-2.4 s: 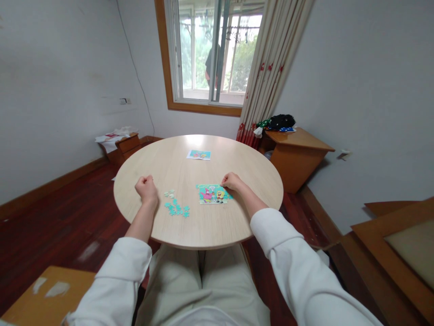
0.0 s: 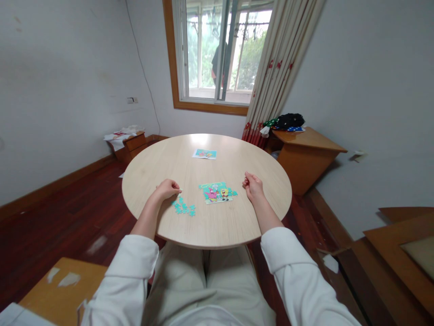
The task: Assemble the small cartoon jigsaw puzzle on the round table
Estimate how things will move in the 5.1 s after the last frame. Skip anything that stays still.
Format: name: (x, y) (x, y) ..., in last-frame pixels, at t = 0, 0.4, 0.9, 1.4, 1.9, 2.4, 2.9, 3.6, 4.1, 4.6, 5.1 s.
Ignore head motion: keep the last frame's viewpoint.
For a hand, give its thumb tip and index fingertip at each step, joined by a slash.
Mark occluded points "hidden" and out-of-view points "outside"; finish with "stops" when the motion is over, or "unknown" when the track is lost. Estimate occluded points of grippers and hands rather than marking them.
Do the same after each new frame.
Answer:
pale green puzzle piece: (179, 191) (179, 189) (182, 189) (180, 166) (182, 161) (182, 161) (185, 160) (187, 164) (188, 168) (207, 170) (217, 175)
left hand: (181, 185)/(175, 187) (181, 189)/(180, 190) (181, 193)/(181, 190) (181, 167)/(179, 165) (182, 162)/(179, 160) (183, 161)/(180, 159) (188, 161)/(186, 158) (190, 163)/(186, 154) (190, 164)/(188, 162) (209, 170)/(206, 169) (219, 174)/(215, 174)
right hand: (245, 171)/(247, 176) (245, 171)/(247, 176) (245, 172)/(248, 177) (244, 172)/(247, 178) (243, 173)/(246, 178) (243, 173)/(246, 178) (243, 173)/(246, 178) (243, 173)/(246, 178) (243, 173)/(246, 178) (241, 173)/(243, 178) (217, 175)/(218, 177)

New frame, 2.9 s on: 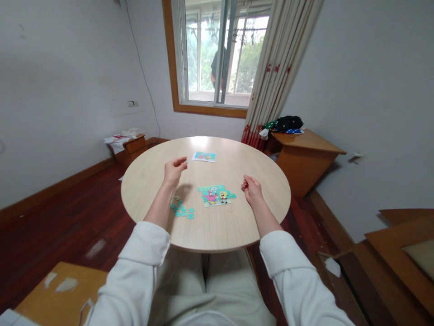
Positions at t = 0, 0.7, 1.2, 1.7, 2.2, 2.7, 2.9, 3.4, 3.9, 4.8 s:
pale green puzzle piece: (186, 160) (187, 164) (189, 169) (208, 170) (218, 175) (230, 190) (231, 196) stops
left hand: (189, 161)/(187, 159) (190, 164)/(186, 155) (191, 164)/(189, 162) (210, 170)/(206, 170) (219, 175)/(215, 174) (221, 201)/(224, 196) (222, 206)/(225, 197) unknown
right hand: (243, 174)/(246, 179) (243, 173)/(247, 179) (244, 173)/(246, 179) (241, 173)/(243, 179) (217, 175)/(218, 177) (228, 187)/(232, 190) (230, 195)/(234, 198) (232, 198)/(237, 199) stops

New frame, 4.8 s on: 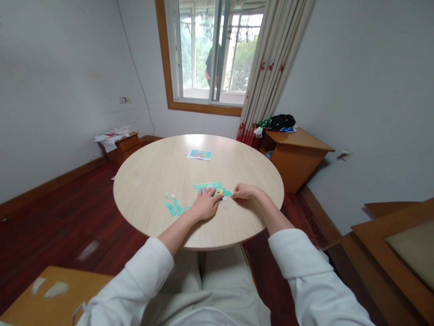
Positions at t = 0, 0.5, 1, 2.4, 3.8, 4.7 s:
pale green puzzle piece: (166, 195) (166, 195) (166, 195) (181, 188) (179, 192) (178, 194)
left hand: (218, 201)/(223, 196) (207, 189)/(209, 188) (171, 188)/(170, 189) (176, 193)/(182, 189) (177, 194)/(178, 194) (174, 196)/(175, 196)
right hand: (232, 200)/(237, 200) (242, 179)/(248, 187) (249, 179)/(255, 187) (247, 181)/(253, 188) stops

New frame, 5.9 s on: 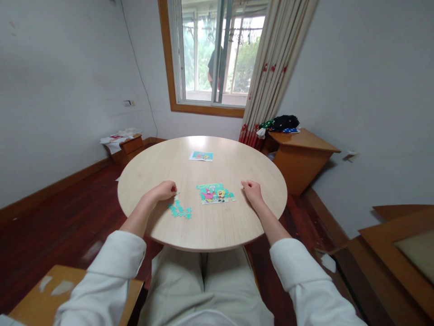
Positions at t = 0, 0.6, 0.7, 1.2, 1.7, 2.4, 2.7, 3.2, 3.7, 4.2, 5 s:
pale green puzzle piece: (176, 193) (181, 176) (183, 170) (186, 156) (190, 160) (198, 183) (198, 185) (192, 179) (188, 179) (193, 181) (193, 182)
left hand: (174, 194)/(176, 194) (184, 175)/(183, 176) (185, 168)/(184, 171) (191, 154)/(189, 156) (196, 163)/(193, 158) (201, 187)/(201, 180) (201, 188)/(201, 181) (196, 178)/(194, 182) (187, 175)/(193, 179) (194, 181)/(194, 178) (199, 185)/(198, 181)

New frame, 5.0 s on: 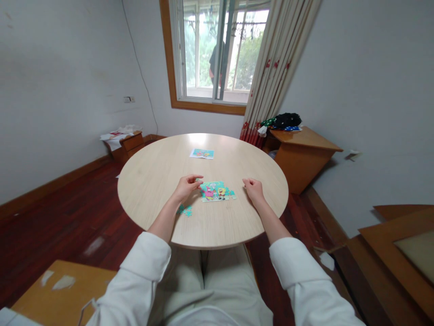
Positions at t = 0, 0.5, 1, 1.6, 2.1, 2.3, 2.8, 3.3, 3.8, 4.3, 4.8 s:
pale green puzzle piece: (199, 180) (201, 183) (202, 182) (198, 178) (194, 182) (196, 185) (200, 185) (222, 184) (227, 195) stops
left hand: (205, 183)/(203, 179) (202, 178)/(205, 180) (199, 179)/(203, 178) (194, 174)/(198, 171) (191, 177)/(196, 173) (187, 175)/(198, 177) (186, 174)/(200, 178) (185, 173)/(199, 177) (188, 175)/(199, 178) stops
right hand: (244, 179)/(249, 187) (244, 179)/(250, 187) (244, 179)/(250, 187) (245, 179)/(251, 187) (245, 178)/(251, 186) (237, 178)/(240, 186) (199, 188)/(197, 185) (218, 184)/(219, 183) (226, 197)/(227, 196) stops

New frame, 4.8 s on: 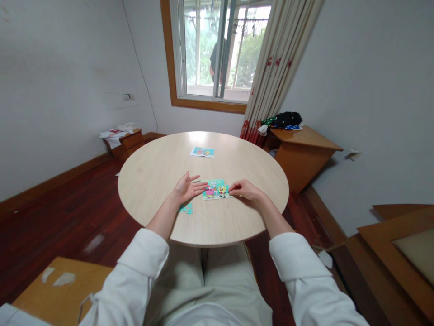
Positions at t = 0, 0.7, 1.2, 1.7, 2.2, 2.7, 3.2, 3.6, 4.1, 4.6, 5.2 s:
pile of loose teal puzzle pieces: (186, 208) (186, 208) (186, 208) (186, 208) (186, 208) (186, 208) (183, 201) (179, 191) (184, 185) (184, 185) hidden
left hand: (189, 171)/(200, 176) (189, 172)/(200, 176) (188, 172)/(199, 175) (185, 173)/(186, 174) (171, 170)/(166, 176) (173, 173)/(172, 176) (185, 179)/(192, 188) (180, 172)/(186, 178) (158, 169)/(165, 167) (182, 186)/(187, 195) (189, 182)/(194, 185)
right hand: (229, 195)/(230, 194) (229, 194)/(229, 193) (231, 190)/(236, 188) (237, 184)/(243, 185) (240, 181)/(246, 183) stops

